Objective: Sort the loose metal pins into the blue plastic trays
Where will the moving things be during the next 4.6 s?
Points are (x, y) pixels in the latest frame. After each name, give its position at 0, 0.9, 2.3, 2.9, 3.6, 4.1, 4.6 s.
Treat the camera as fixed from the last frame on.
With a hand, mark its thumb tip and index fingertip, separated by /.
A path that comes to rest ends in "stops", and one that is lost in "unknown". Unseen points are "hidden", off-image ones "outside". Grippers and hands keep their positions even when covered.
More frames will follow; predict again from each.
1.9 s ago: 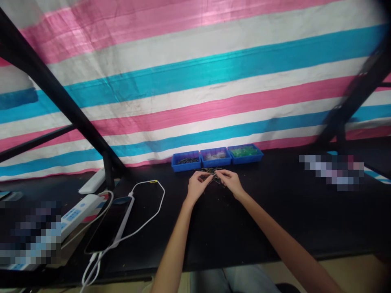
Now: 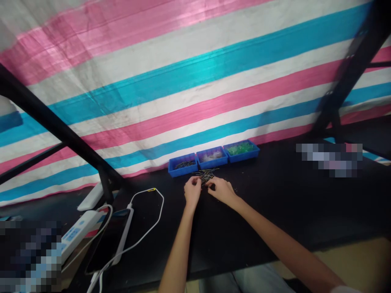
small bunch of metal pins: (198, 181) (207, 177) (209, 174) (208, 174) (183, 178) (192, 178) (199, 181)
left hand: (199, 180)/(200, 178) (209, 178)/(210, 177) (207, 176)/(207, 175) (207, 177)/(207, 177) (183, 176)/(186, 173) (194, 178)/(193, 174) (201, 180)/(202, 177)
right hand: (210, 189)/(206, 186) (210, 177)/(209, 171) (211, 174)/(209, 175) (209, 175)/(209, 175) (198, 170)/(197, 169) (209, 185)/(210, 170) (213, 181)/(212, 176)

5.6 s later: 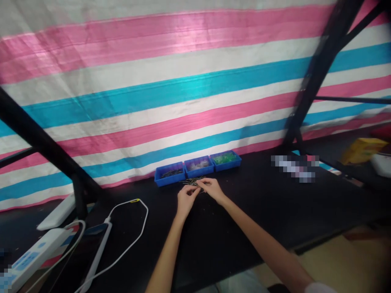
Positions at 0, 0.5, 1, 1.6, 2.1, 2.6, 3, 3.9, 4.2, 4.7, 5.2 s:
small bunch of metal pins: (198, 186) (195, 182) (195, 185) (196, 182) (197, 183) (196, 182) (200, 185) (194, 185) (197, 183) (175, 186) (174, 185)
left hand: (200, 189)/(199, 188) (195, 183)/(193, 183) (196, 184)/(194, 183) (196, 185)/(194, 184) (197, 186)/(195, 184) (195, 185)/(193, 183) (200, 189)/(199, 187) (194, 184)/(194, 183) (196, 186)/(197, 186) (177, 183)/(179, 180) (176, 185)/(177, 182)
right hand: (198, 183)/(197, 184) (199, 182)/(197, 183) (196, 189)/(195, 189) (199, 181)/(198, 182) (199, 181)/(198, 182) (199, 182)/(198, 183) (199, 182)/(199, 182) (196, 188)/(196, 188) (198, 182)/(198, 183) (192, 182)/(192, 183) (175, 187)/(173, 185)

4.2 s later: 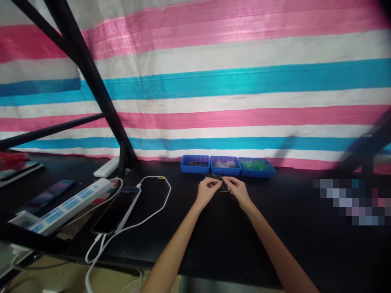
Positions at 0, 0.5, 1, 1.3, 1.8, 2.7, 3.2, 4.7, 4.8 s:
small bunch of metal pins: (222, 180) (200, 175) (200, 174) hidden hidden (220, 183) stops
left hand: (221, 182)/(221, 182) (203, 173)/(205, 172) (200, 175)/(202, 173) (207, 179)/(205, 179) (213, 187)/(214, 185) (220, 186)/(220, 184) stops
right hand: (224, 179)/(222, 180) (218, 177)/(216, 178) (202, 177)/(199, 174) (203, 178)/(201, 175) (224, 194)/(225, 185) (223, 182)/(220, 184) stops

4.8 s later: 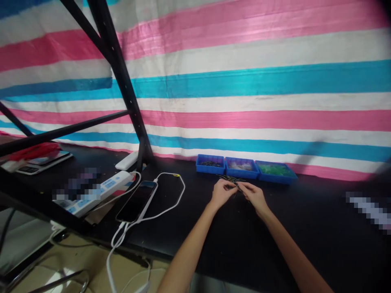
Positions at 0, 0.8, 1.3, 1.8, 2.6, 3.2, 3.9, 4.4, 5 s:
small bunch of metal pins: (237, 186) (220, 181) (231, 190) (229, 188) (239, 182) (239, 185) (238, 183) (237, 185) (215, 173)
left hand: (238, 189)/(235, 186) (221, 181)/(222, 178) (234, 191)/(235, 189) (231, 188)/(232, 186) (238, 184)/(236, 181) (239, 187)/(236, 186) (239, 183)/(238, 184) (240, 183)/(236, 184) (220, 172)/(216, 170)
right hand: (240, 185)/(238, 183) (234, 189)/(235, 176) (239, 191)/(239, 184) (243, 187)/(242, 185) (244, 184)/(240, 183) (243, 185)/(240, 181) (241, 185)/(239, 184) (237, 190)/(236, 188) (239, 176)/(236, 178)

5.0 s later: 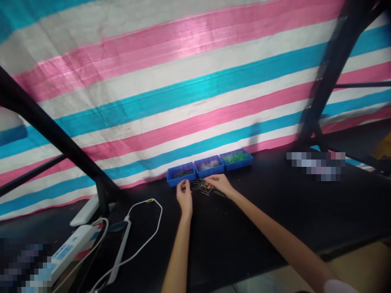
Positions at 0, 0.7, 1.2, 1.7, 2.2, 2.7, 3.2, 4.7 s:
small bunch of metal pins: (186, 184) (202, 190) (208, 189) (209, 187) (210, 191) (205, 185) hidden hidden
left hand: (189, 181)/(186, 180) (204, 187)/(203, 189) (210, 189)/(210, 188) (212, 189)/(211, 188) (211, 193)/(210, 191) (204, 185)/(204, 184) (178, 185)/(174, 184) (198, 183)/(197, 182)
right hand: (205, 178)/(205, 181) (219, 193)/(218, 190) (215, 185)/(215, 186) (211, 186)/(209, 184) (210, 188)/(210, 187) (208, 187)/(209, 188) (191, 170)/(190, 169) (201, 186)/(200, 189)

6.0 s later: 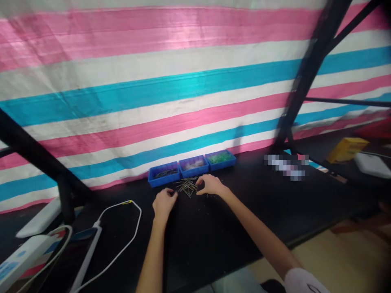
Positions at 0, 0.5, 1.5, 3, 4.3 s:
left hand: (178, 192)/(175, 193) (188, 188)/(187, 186) (190, 188)/(190, 187) (190, 193)/(191, 194) (194, 188)/(192, 184)
right hand: (197, 194)/(197, 186) (199, 183)/(196, 182) (193, 184)/(192, 184) (196, 190)/(196, 187) (194, 182)/(192, 182)

